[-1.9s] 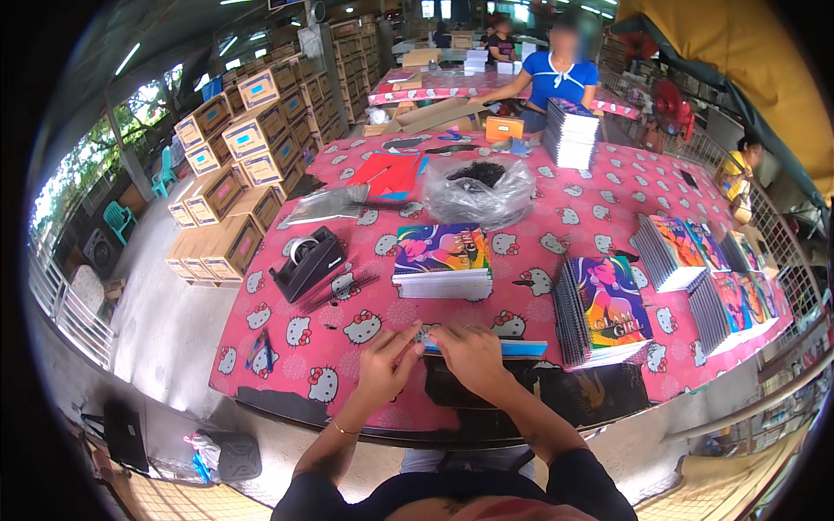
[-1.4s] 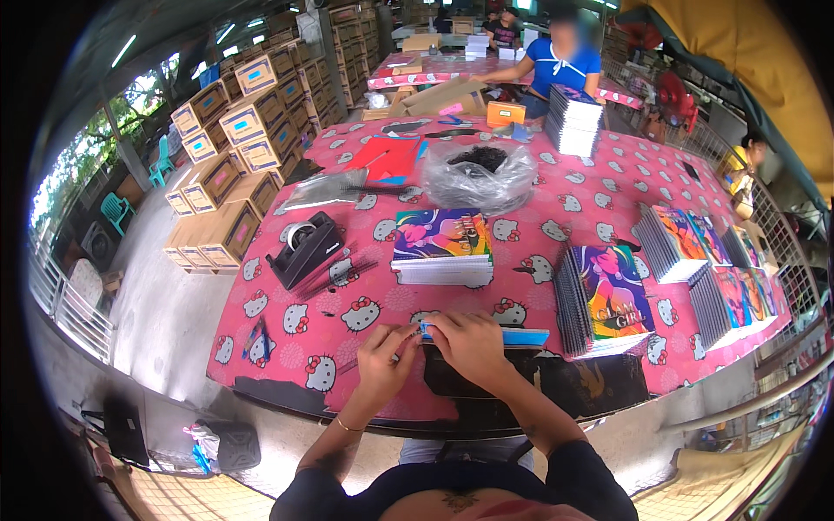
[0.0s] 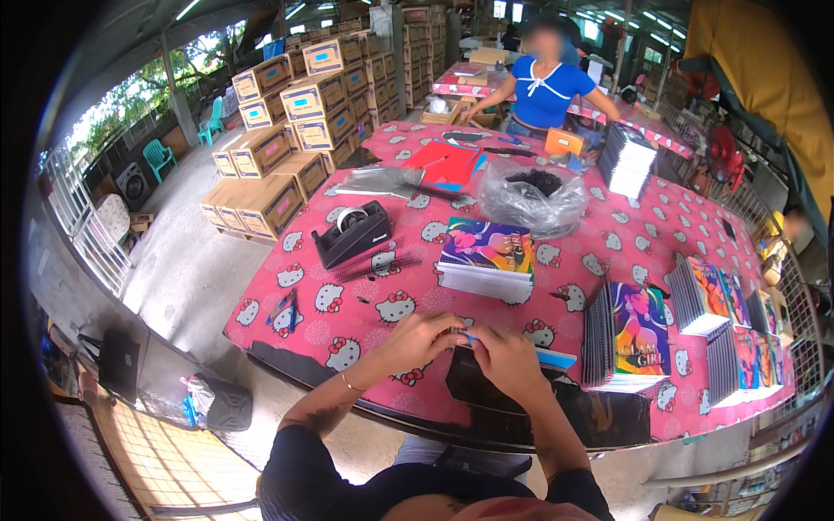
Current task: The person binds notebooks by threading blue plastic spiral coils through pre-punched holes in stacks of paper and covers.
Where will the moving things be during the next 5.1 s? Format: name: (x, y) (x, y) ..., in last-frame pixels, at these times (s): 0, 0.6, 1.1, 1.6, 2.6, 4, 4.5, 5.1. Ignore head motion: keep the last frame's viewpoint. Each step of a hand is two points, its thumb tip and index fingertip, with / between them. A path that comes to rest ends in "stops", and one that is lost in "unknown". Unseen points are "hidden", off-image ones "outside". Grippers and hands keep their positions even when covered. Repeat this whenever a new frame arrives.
colorful Glam Girl notebook: (516, 349) (507, 349) (503, 345) (522, 368) (505, 360) (479, 353) stops
black spiral coil: (456, 333) hidden hidden hidden (480, 350) (466, 338) (474, 336) (485, 341)
left hand: (462, 344)/(461, 322) (490, 379)/(484, 331) (486, 338)/(476, 308) (498, 347)/(479, 325) (513, 393)/(515, 343) (526, 373)/(526, 320) (521, 403)/(532, 352) (518, 368)/(523, 350)
right hand: (475, 345)/(472, 334) (508, 348)/(502, 327) (506, 341)/(519, 332) (536, 363)/(527, 342) (532, 367)/(530, 349) (513, 372)/(512, 355) (510, 375)/(511, 357) (528, 368)/(533, 356)

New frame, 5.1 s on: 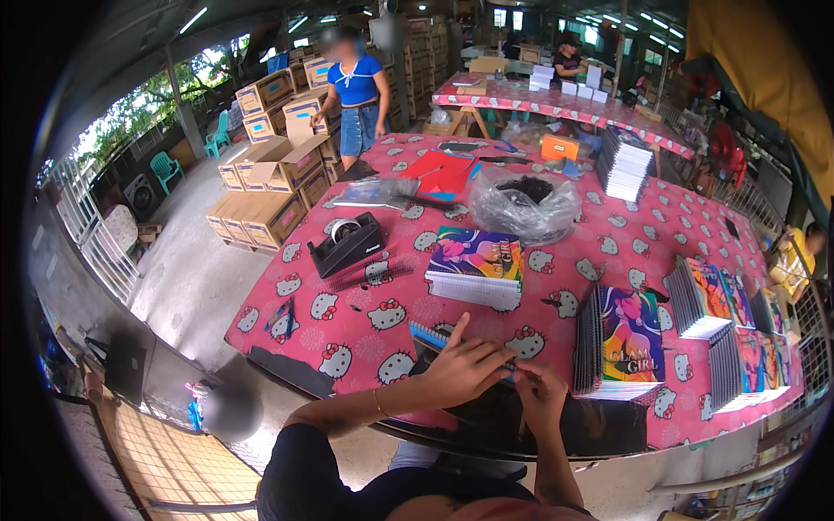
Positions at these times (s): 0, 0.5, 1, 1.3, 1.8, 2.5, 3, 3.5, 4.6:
colorful Glam Girl notebook: (467, 354) (464, 354) (464, 352) (469, 354) (676, 301) (681, 329) (638, 339) (632, 335) (632, 335)
black spiral coil: (465, 346) (464, 347) (464, 345) (471, 349) (627, 299) (714, 316) (665, 346) (664, 338) (664, 338)
left hand: (504, 374)/(508, 357) (504, 374)/(507, 359) (503, 375)/(508, 358) (493, 369)/(501, 350) (616, 320)/(631, 311) (673, 295)/(684, 261) (640, 307)/(646, 281) (408, 238)/(401, 222) (393, 281)/(382, 265)
right hand: (515, 375)/(520, 362) (523, 374)/(526, 371) (515, 377)/(521, 366) (512, 387)/(524, 363) (654, 374)/(660, 364) (657, 367)/(676, 355) (594, 373)/(616, 351) (536, 401)/(544, 380) (514, 401)/(524, 382)

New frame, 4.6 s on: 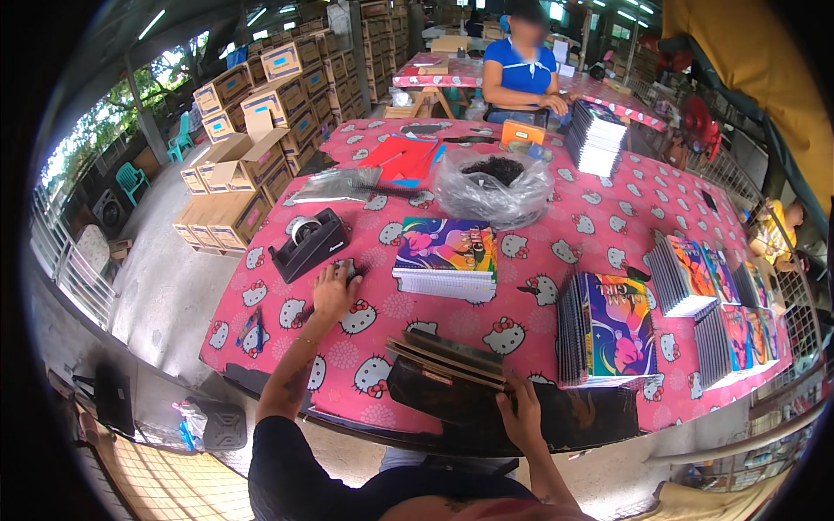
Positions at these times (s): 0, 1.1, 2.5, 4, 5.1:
bunch of black spiral coils: hidden hidden (422, 154) (404, 251) (336, 308)
left hand: (360, 279)/(348, 263) (357, 287)/(352, 275) (417, 170)/(412, 159) (411, 273)/(415, 249) (422, 258)/(426, 243)
right hand: (498, 396)/(506, 376) (502, 394)/(503, 382) (502, 405)/(502, 394) (497, 398)/(503, 381) (495, 388)/(504, 357)

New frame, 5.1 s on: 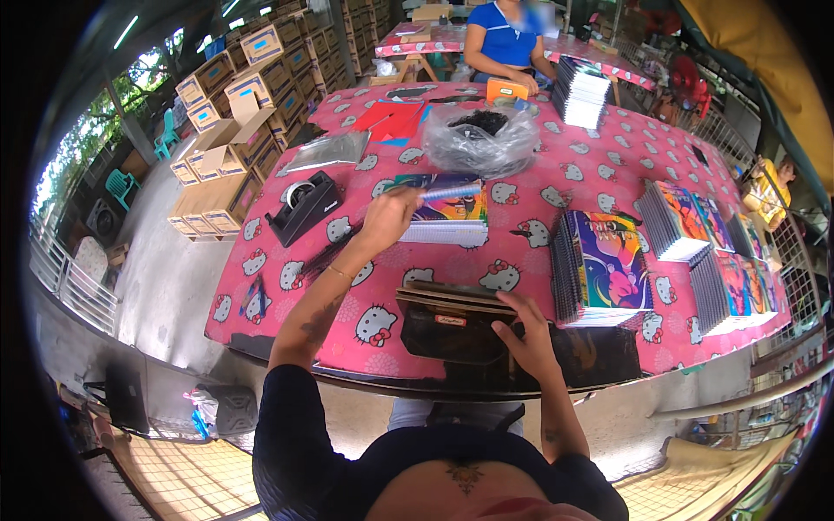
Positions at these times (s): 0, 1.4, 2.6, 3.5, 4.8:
colorful Glam Girl notebook: (439, 190) (463, 299) (470, 294) stops
left hand: (416, 206)/(420, 191) (411, 300)/(401, 272) (397, 290)/(398, 276) (437, 320)/(414, 281) (414, 293)/(412, 278)
right hand: (495, 328)/(502, 294) (494, 318)/(513, 289) (429, 287)/(429, 277) (447, 294)/(441, 280) (453, 303)/(443, 283)

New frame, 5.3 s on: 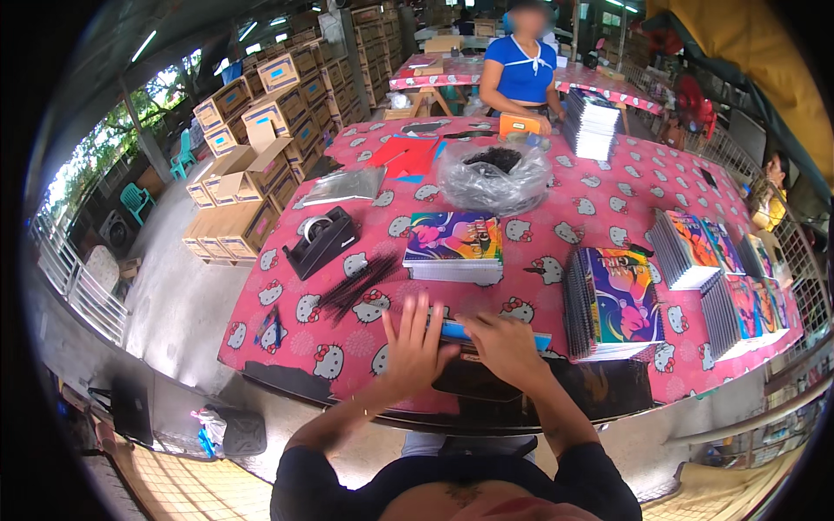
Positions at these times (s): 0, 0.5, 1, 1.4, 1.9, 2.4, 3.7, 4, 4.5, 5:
colorful Glam Girl notebook: (493, 335) (484, 336) (481, 336) (490, 340) (468, 334) (461, 329) (461, 330) (457, 329) stops
black spiral coil: (424, 317) (435, 322) (441, 322) (463, 326) stops
left hand: (460, 355)/(438, 312) (464, 377)/(460, 333) (478, 397)/(486, 354) (492, 343)/(489, 296) (498, 344)/(495, 293) (504, 371)/(506, 318) (503, 345)/(507, 331) (498, 342)/(503, 328) stops
right hand: (470, 343)/(464, 321) (494, 340)/(487, 323) (491, 341)/(493, 320) (513, 355)/(527, 317) (506, 354)/(503, 337) (496, 355)/(493, 335) (521, 341)/(517, 335) (519, 338)/(515, 335) (505, 344)/(513, 337) (500, 345)/(507, 327)

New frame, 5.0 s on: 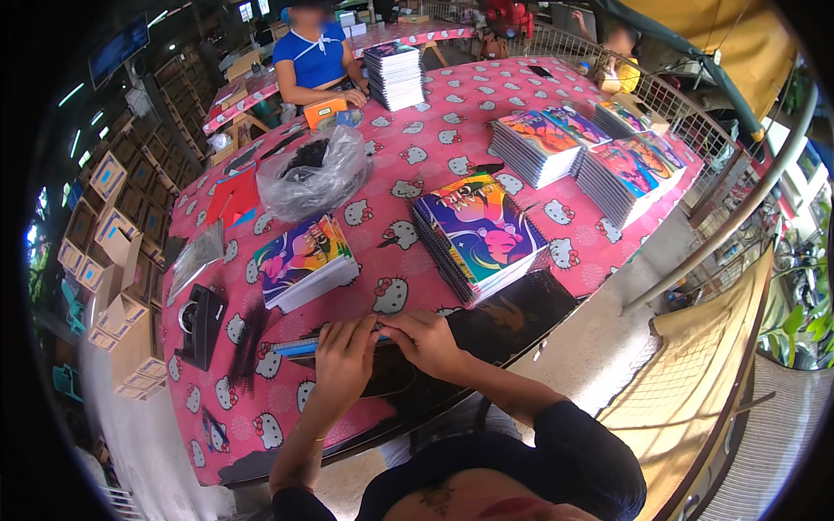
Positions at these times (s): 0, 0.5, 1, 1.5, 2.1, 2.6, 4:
colorful Glam Girl notebook: (332, 344) (409, 206) (477, 228) stops
colorful Glam Girl notebook: (300, 255) (300, 255) (300, 255) (298, 255) (300, 259) (296, 245) (364, 330)
black spiral coil: (332, 339) (331, 218) (443, 251) (443, 243) stops
black slotted notebook holder: (358, 367) (358, 367) (358, 367) (358, 367) (363, 356) (376, 357) (376, 357)
left hand: (374, 336)/(372, 318) (347, 246)/(339, 220) (446, 267)/(470, 250) (305, 293)/(296, 277) (298, 293)/(298, 278) (269, 257)/(268, 251) (280, 345)/(265, 335)
right hand: (383, 335)/(379, 316) (533, 235)/(538, 221) (536, 239)/(530, 227) (506, 281)/(510, 264) (399, 336)/(381, 318) (402, 326)/(398, 283) (393, 331)/(392, 304)

